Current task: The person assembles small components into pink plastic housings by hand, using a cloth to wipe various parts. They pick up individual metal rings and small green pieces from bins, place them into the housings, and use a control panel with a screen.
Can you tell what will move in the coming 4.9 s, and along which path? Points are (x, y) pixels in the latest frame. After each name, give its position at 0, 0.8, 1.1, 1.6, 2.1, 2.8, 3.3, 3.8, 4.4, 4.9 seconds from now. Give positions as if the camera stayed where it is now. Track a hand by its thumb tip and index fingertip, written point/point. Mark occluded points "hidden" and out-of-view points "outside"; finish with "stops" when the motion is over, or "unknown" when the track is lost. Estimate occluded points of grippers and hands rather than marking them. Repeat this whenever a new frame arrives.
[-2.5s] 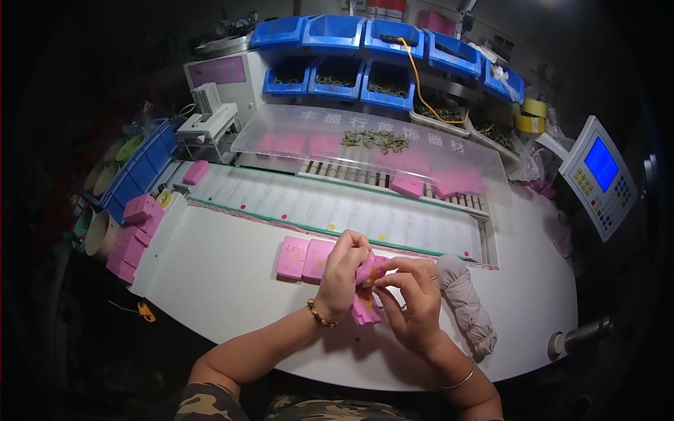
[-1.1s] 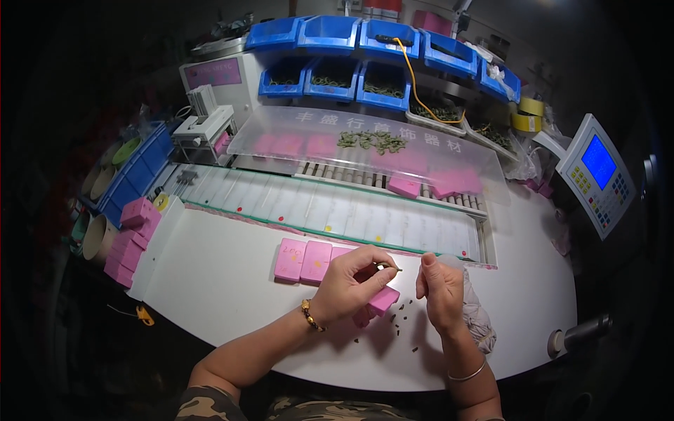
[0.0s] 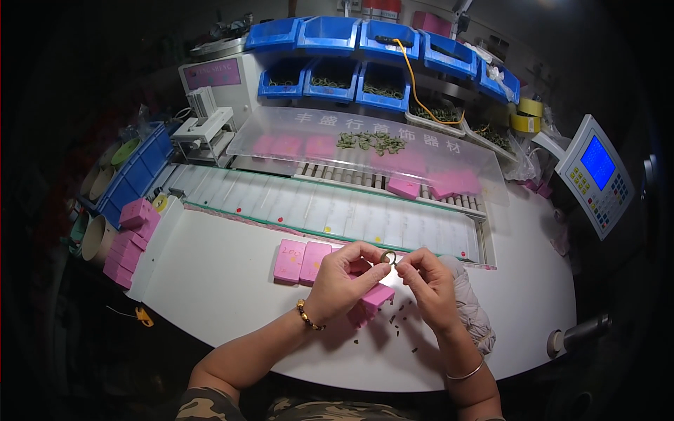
pink rubber mold: (370, 302) (372, 296) (375, 299) (337, 286) (406, 231) (384, 275) (382, 293) (389, 308) (385, 302) (374, 300)
gray cloth pouch: (470, 305) (470, 305) (470, 305) (470, 305) (470, 305) (470, 305) (456, 298) (437, 298) (449, 281) (454, 285)
small green ring: (389, 258) (404, 270) (405, 271) (373, 275) hidden hidden hidden hidden hidden hidden
left hand: (385, 267)/(382, 259) (387, 274)/(387, 260) (384, 275)/(384, 268) (360, 270)/(356, 270) (403, 186)/(395, 202) (359, 220)/(376, 243) (367, 244)/(388, 265) (376, 247)/(388, 261) (370, 256)/(397, 273) (347, 248)/(379, 256)
right hand: (400, 267)/(399, 269) (402, 267)/(399, 258) (404, 269)/(398, 262) (411, 259)/(411, 244) (391, 280)/(407, 249) (372, 303)/(359, 288) (450, 309)/(450, 265) (433, 313)/(410, 289) (445, 296)/(433, 267) (453, 304)/(451, 276)

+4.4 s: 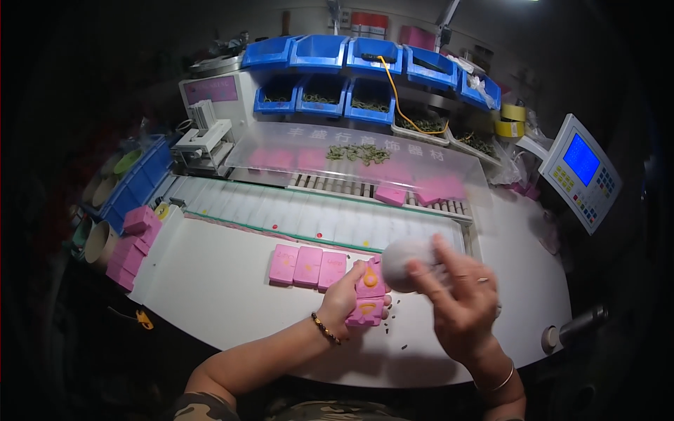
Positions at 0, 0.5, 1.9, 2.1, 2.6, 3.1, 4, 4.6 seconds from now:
pink rubber mold: (369, 293) (352, 281) (352, 273) (349, 273) (303, 229) (249, 189) (220, 187) (220, 187)
pink rubber mold: (333, 270) (333, 270) (333, 270) (333, 270) (333, 270) (339, 273) (381, 269) (381, 272)
gray cloth pouch: (430, 274) (434, 276) (450, 299) stops
left hand: (360, 259)/(386, 274) (336, 249)/(367, 257) (346, 263)/(355, 261) (356, 277)/(359, 263) (320, 245)/(308, 226) (260, 200)/(250, 191) (382, 304)/(396, 248) (382, 266)/(382, 257)
right hand: (429, 290)/(413, 261) (434, 295)/(427, 266) (382, 295)/(385, 258) (370, 288)/(376, 271) (344, 265)/(352, 242) (346, 292)/(350, 246) (386, 289)/(390, 258) (394, 275)/(387, 251)

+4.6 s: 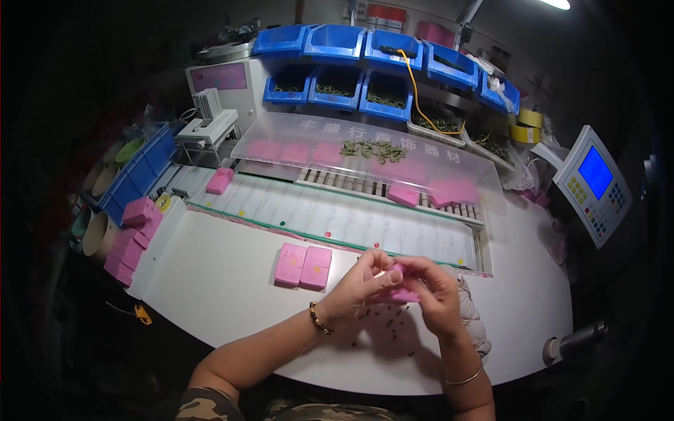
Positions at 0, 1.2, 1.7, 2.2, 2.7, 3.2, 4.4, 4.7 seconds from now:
pink rubber mold: (400, 284) (357, 285) (384, 313) (382, 312) (387, 307) (383, 303) (376, 313) (376, 314)
small green ring: hidden (374, 291) (400, 275) (392, 279) (389, 275) (400, 269) stops
left hand: (395, 272)/(394, 262) (351, 234)/(364, 255) (397, 278)/(398, 273) (391, 277)/(391, 278) (391, 279)/(390, 275) (391, 280)/(388, 265) (392, 278)/(394, 272) (392, 278)/(394, 273)
right hand: (406, 281)/(400, 255) (388, 295)/(394, 287) (407, 278)/(408, 274) (403, 283)/(407, 278) (417, 274)/(412, 298) (415, 274)/(414, 279) (410, 279)/(415, 277) (409, 280)/(415, 280)

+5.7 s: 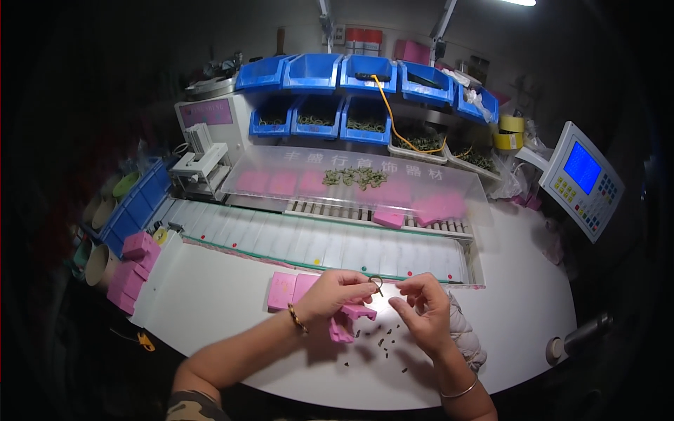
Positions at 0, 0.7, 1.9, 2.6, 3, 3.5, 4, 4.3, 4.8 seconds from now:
pink rubber mold: (351, 319) (398, 287) (361, 319) (367, 333) (355, 327) (342, 316) (325, 317) (327, 320) (346, 314)
gray cloth pouch: (463, 332) (463, 332) (431, 327) (410, 322) (415, 323) (427, 314) (417, 323) (385, 342) (436, 325)
left hand: (372, 285)/(373, 292) (396, 246)/(402, 264) (357, 283)/(373, 297) (363, 291)/(386, 301) (351, 287)/(356, 306) (339, 274)/(356, 282) (321, 281)/(329, 287) (325, 287)/(332, 288) (332, 287)/(365, 290)
right hand: (392, 299)/(399, 290) (384, 308)/(385, 290) (422, 355)/(419, 308) (417, 343)/(396, 321) (423, 345)/(406, 324) (429, 338)/(422, 316) (413, 353)/(409, 327) (393, 362)/(366, 342) (378, 328)/(385, 280)

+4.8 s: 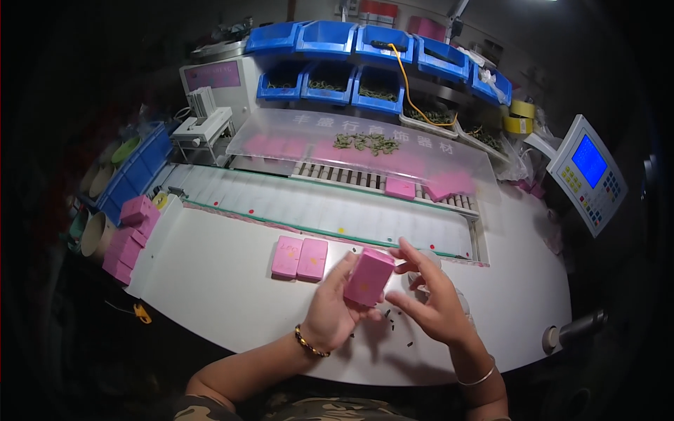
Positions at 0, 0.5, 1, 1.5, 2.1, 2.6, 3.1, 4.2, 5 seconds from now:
pink rubber mold: (369, 278) (368, 282) (333, 278) (249, 188) (221, 177) stops
pink rubber mold: (312, 259) (312, 259) (312, 259) (315, 261) (381, 242) (389, 264) (374, 267) (342, 268) (343, 267)
small green ring: hidden hidden hidden hidden hidden hidden hidden (340, 258) (359, 274)
left hand: (344, 254)/(376, 259) (378, 293)/(370, 268) (336, 294)/(357, 271) (258, 200)/(246, 189) (367, 233)/(383, 234) (381, 274)/(395, 247) (377, 296)/(393, 238) (333, 224)/(343, 244) (328, 221)/(344, 233)
right hand: (389, 299)/(398, 248) (385, 294)/(390, 269) (371, 281)/(370, 251) (319, 280)/(323, 228) (378, 270)/(402, 209) (374, 296)/(392, 226) (373, 287)/(375, 252) (355, 292)/(356, 264) (373, 278)/(375, 270)

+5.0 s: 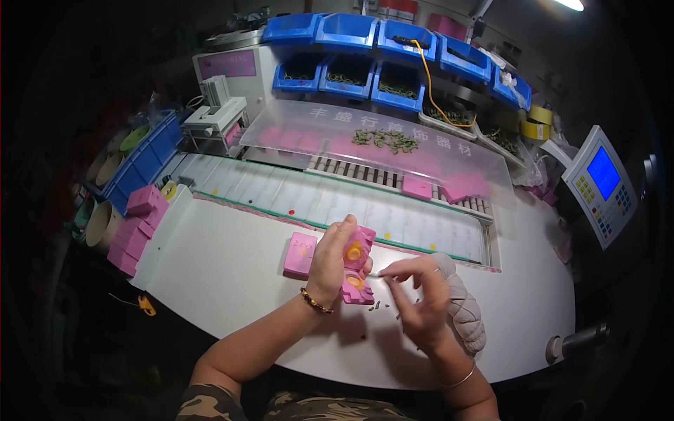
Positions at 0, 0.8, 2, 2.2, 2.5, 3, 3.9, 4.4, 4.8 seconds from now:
pink rubber mold: (357, 266) (381, 295) (380, 294) (385, 294) (385, 293) (384, 295) (384, 293) (373, 305) (370, 306)
small green ring: (374, 276) (390, 257) (396, 258) (400, 264) (399, 265) (400, 265) (405, 267) (405, 258) (398, 257)
left hand: (343, 219)/(359, 231) (393, 260)/(393, 257) (394, 267)/(391, 260) (398, 275)/(397, 268) (397, 276)/(394, 271) (397, 274)/(392, 271) (395, 277)/(397, 263) (393, 267)/(392, 268) (390, 266)/(391, 275)
right hand: (388, 280)/(391, 272) (425, 257)/(418, 286) (405, 263)/(402, 262) (403, 266)/(398, 255) (405, 267)/(399, 255) (406, 263)/(396, 253) (409, 262)/(397, 256) (413, 259)/(407, 249) (422, 251)/(412, 243)

